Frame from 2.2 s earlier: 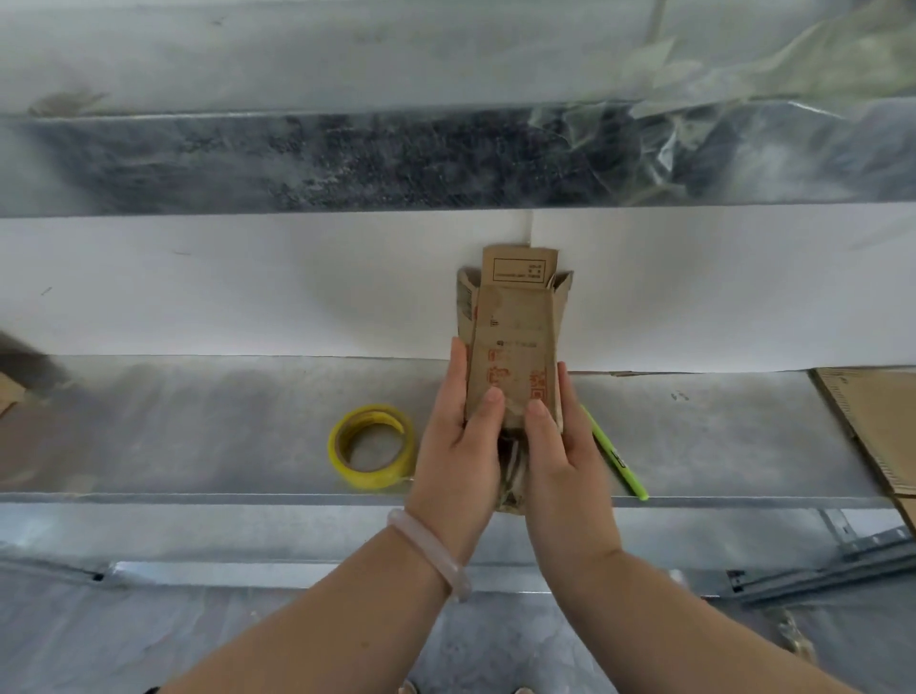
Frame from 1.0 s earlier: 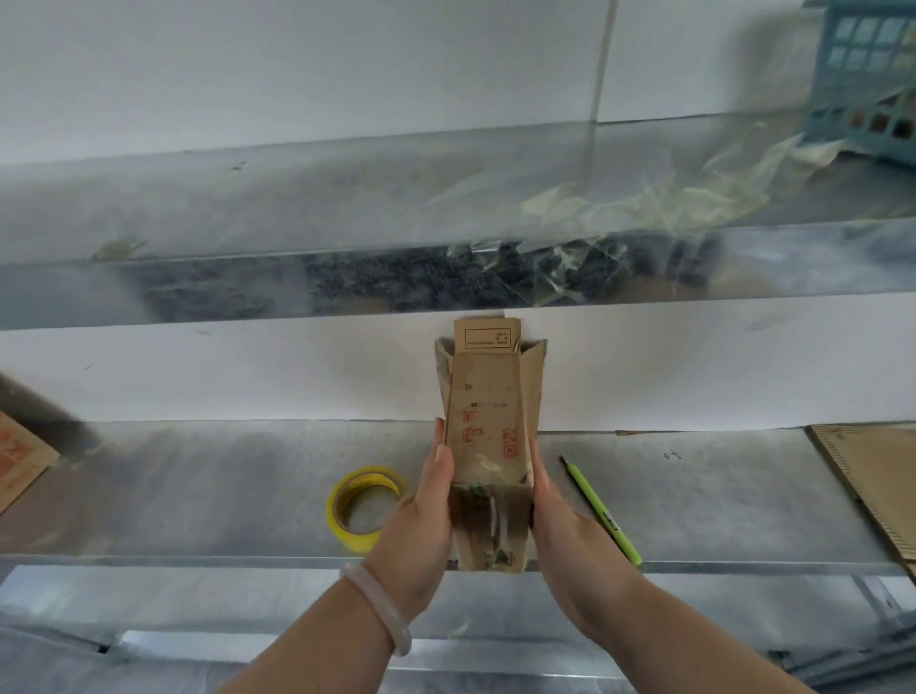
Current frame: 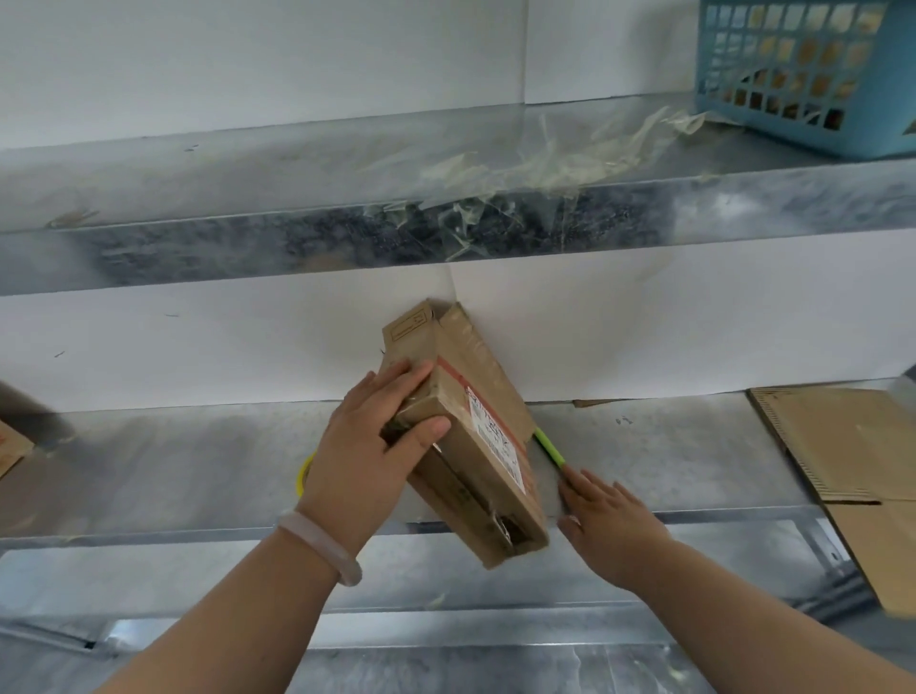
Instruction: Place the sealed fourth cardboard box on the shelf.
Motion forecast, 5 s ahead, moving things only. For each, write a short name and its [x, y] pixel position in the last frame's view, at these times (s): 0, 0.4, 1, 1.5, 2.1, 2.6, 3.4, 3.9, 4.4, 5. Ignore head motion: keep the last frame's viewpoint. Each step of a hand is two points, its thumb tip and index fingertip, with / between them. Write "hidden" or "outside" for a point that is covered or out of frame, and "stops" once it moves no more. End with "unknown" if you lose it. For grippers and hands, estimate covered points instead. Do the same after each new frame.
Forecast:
cardboard box with red print and shipping label: [465, 436] [477, 457] [470, 448] [480, 471] [482, 473] [484, 471] [472, 446] [472, 462] [395, 437] [88, 487]
left hand: [446, 415]/[434, 354] [389, 384]/[400, 399] [414, 383]/[387, 382] [393, 391]/[381, 360] [432, 406]/[434, 376] [419, 401]/[388, 351] [354, 449]/[347, 379] [346, 405]/[360, 414] [159, 423]/[195, 415] outside
right hand: [558, 512]/[557, 472] [624, 427]/[596, 412] [499, 375]/[531, 365] [525, 390]/[533, 353] [484, 402]/[497, 360] [513, 386]/[542, 342] [553, 412]/[548, 367] [522, 382]/[541, 399] [491, 380]/[463, 386] [43, 404]/[52, 406]

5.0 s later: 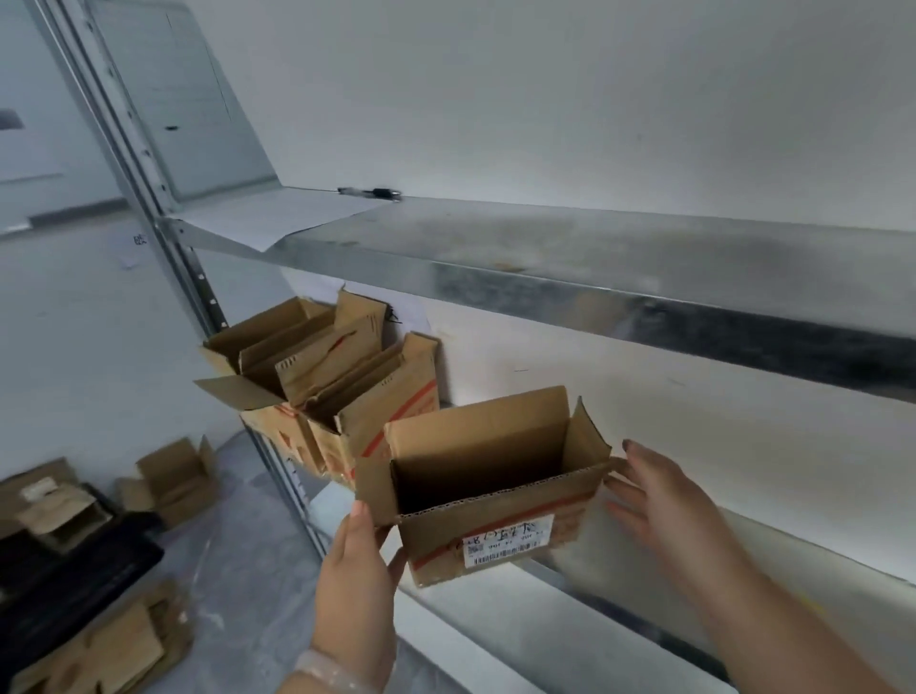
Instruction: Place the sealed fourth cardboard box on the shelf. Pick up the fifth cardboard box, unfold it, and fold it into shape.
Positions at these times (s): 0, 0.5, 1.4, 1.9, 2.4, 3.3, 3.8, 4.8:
cardboard box with red print and shipping label: [487, 489] [433, 446] [446, 440] stops
left hand: [353, 497]/[375, 483] [395, 483]/[382, 455] [456, 528]/[465, 475] outside/[860, 602] unknown
right hand: [622, 447]/[608, 446] [432, 469]/[437, 430] [485, 532]/[513, 479] outside unknown

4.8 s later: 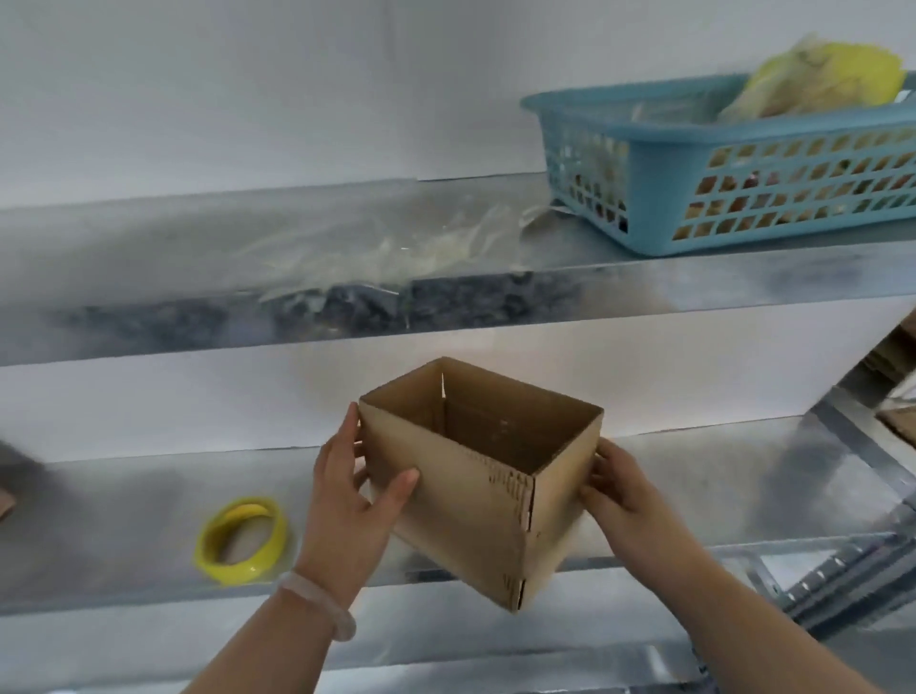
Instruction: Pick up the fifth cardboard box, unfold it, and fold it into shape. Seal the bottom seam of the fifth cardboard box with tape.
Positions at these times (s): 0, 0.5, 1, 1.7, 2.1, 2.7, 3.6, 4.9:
plain brown cardboard box: [479, 472] [376, 508] [376, 498] [388, 500] [380, 511] [377, 515] [389, 522] [388, 536]
yellow tape roll: [242, 539] [242, 539] [242, 539] [242, 539] [242, 539] [242, 539] [242, 539] [368, 477]
left hand: [415, 470]/[361, 403] [312, 515]/[282, 456] [318, 530]/[326, 490] [339, 490]/[317, 411] [328, 518]/[330, 468] [318, 527]/[331, 477] [336, 510]/[353, 492] [367, 453]/[378, 458]
right hand: [578, 480]/[574, 435] [446, 468]/[460, 462] [409, 569]/[423, 464] [413, 498]/[446, 395] [391, 549]/[419, 454] [395, 542]/[428, 473] [405, 529]/[427, 486] [393, 533]/[415, 497]

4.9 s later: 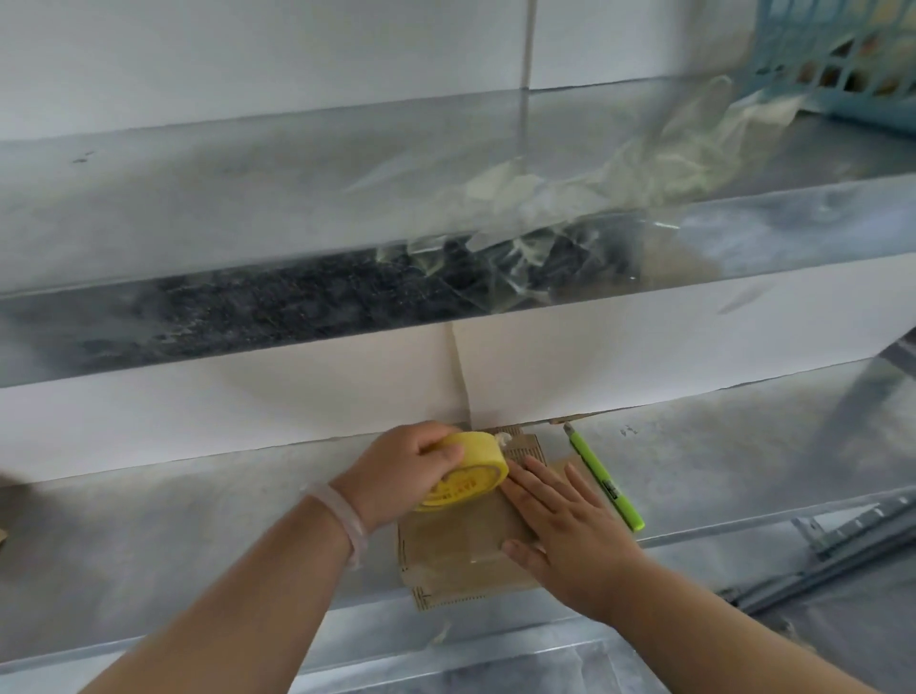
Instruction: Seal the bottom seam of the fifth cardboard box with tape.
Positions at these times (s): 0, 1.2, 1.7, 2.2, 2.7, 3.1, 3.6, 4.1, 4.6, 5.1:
yellow tape roll: [461, 469] [497, 467] [480, 470] [470, 462] [482, 458] [494, 456] [496, 455] [494, 459] [491, 455] [500, 452]
left hand: [463, 442]/[476, 447] [512, 436]/[498, 457] [483, 454]/[478, 452] [490, 450]/[468, 450] [487, 433]/[470, 451] [505, 434]/[475, 461] [510, 430]/[465, 461] [512, 432]/[470, 462] [513, 434]/[482, 458] [517, 434]/[480, 461]
right hand: [500, 530]/[502, 483] [518, 428]/[516, 450] [527, 439]/[526, 454] [557, 444]/[557, 460] [595, 428]/[603, 435] [581, 455]/[586, 467] [581, 456]/[588, 467] [561, 479]/[575, 491] [572, 490]/[572, 478] [520, 521]/[535, 429]

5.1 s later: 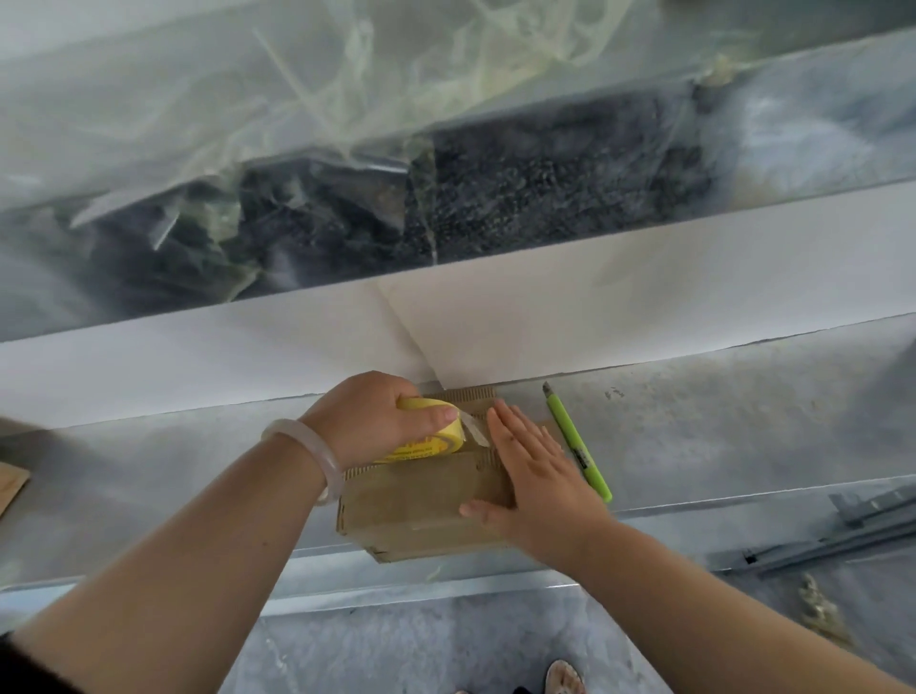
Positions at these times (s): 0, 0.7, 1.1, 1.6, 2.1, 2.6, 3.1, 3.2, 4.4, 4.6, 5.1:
plain brown cardboard box: [429, 484] [429, 480] [425, 481] [424, 476] [422, 477] [421, 478] [408, 480] [401, 482] [435, 474] stops
yellow tape roll: [419, 429] [414, 431] [348, 441] [306, 452] [285, 474] [294, 485] [316, 484] [316, 485] [263, 483] [255, 482] [280, 483]
left hand: [457, 405]/[420, 431] [439, 422]/[419, 416] [372, 431]/[355, 424] [321, 415]/[322, 441] [312, 449]/[300, 461] [324, 464]/[309, 466] [336, 465]/[320, 460] [336, 464]/[317, 464] [329, 482]/[339, 453] [332, 473]/[332, 472] [314, 480]/[329, 437]
right hand: [462, 494]/[490, 396] [457, 456]/[459, 399] [455, 458]/[462, 396] [454, 461]/[460, 397] [452, 464]/[451, 405] [459, 449]/[453, 412] [394, 501]/[433, 429] [358, 500]/[427, 418] [371, 537]/[394, 456] [366, 537]/[374, 459] [345, 527]/[343, 453]

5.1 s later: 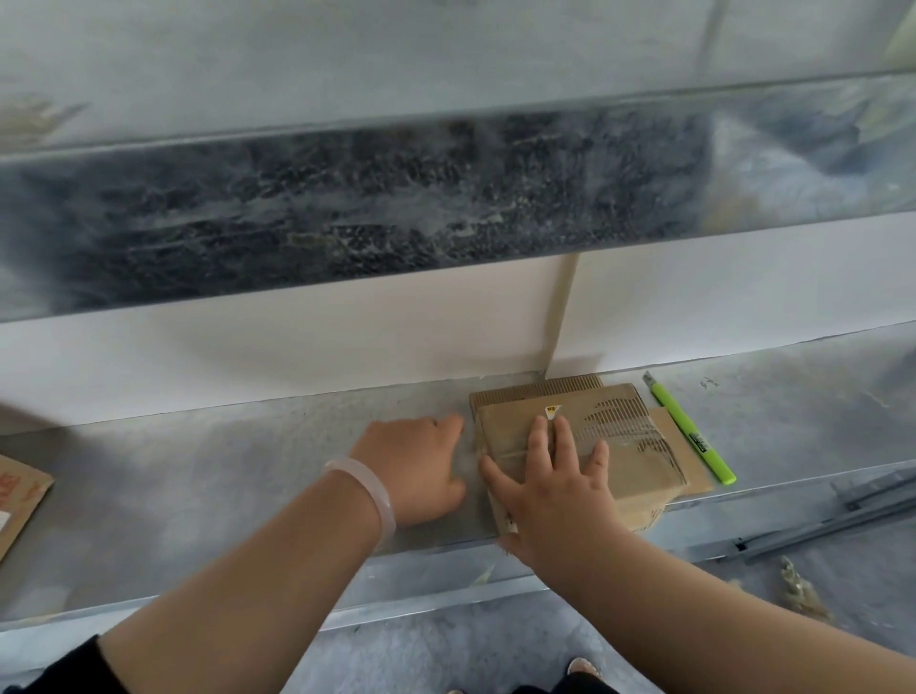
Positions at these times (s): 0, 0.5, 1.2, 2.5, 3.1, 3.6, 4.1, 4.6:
yellow tape roll: [413, 473] [457, 471] [452, 467] [417, 494] hidden hidden [427, 500] [426, 496]
green utility knife: [690, 429] [690, 429] [683, 414] [543, 412] [534, 419] [484, 477] [488, 479] [481, 467]
left hand: [464, 467]/[461, 424] [471, 466]/[484, 437] [470, 467]/[479, 435] [457, 474]/[454, 446] [455, 457]/[447, 466] [464, 457]/[449, 464] [470, 453]/[460, 459] [467, 448]/[456, 456]
right hand: [492, 517]/[480, 441] [504, 495]/[479, 443] [702, 441]/[687, 421] [566, 434]/[564, 432] [563, 455]/[544, 379] [535, 555]/[503, 453] [520, 538]/[493, 454] [517, 519]/[484, 448]

